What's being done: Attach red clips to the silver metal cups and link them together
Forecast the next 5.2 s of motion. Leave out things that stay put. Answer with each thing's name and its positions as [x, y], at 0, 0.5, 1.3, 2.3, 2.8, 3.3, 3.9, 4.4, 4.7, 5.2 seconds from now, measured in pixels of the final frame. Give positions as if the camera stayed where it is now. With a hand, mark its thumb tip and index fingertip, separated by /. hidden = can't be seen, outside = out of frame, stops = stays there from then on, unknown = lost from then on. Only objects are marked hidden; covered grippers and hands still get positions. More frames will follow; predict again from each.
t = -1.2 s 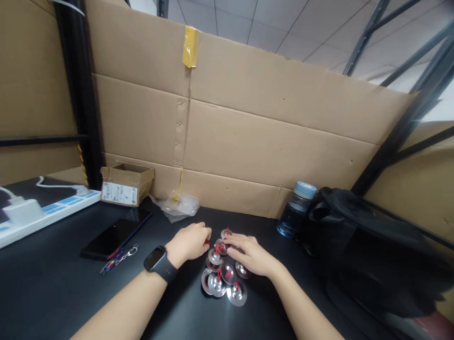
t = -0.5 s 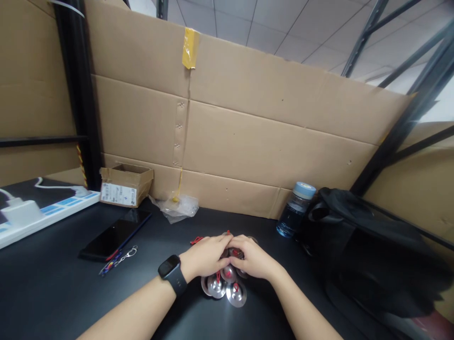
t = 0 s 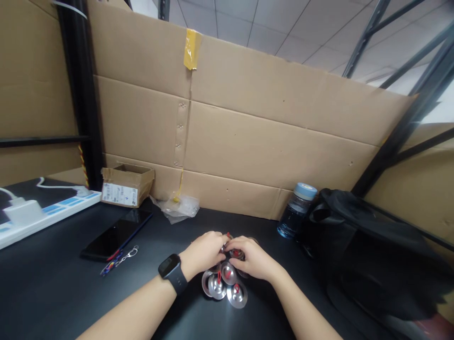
silver metal cup: [224, 247] [225, 240] [228, 235] [232, 231] [232, 231] [236, 233] [237, 233] [238, 234] [248, 230] [249, 239]
left hand: [223, 256]/[230, 248] [222, 246]/[236, 234] [230, 237]/[236, 234] [233, 228]/[231, 231] [234, 229]/[232, 233] [235, 234]/[234, 236] [232, 238]/[234, 239] stops
right hand: [233, 261]/[224, 254] [232, 260]/[225, 253] [231, 248]/[227, 244] [230, 241]/[228, 235] [230, 241]/[230, 224] [231, 244]/[232, 227] [238, 246]/[233, 229] [238, 246]/[233, 228] [247, 240]/[243, 225] [250, 249]/[247, 239]

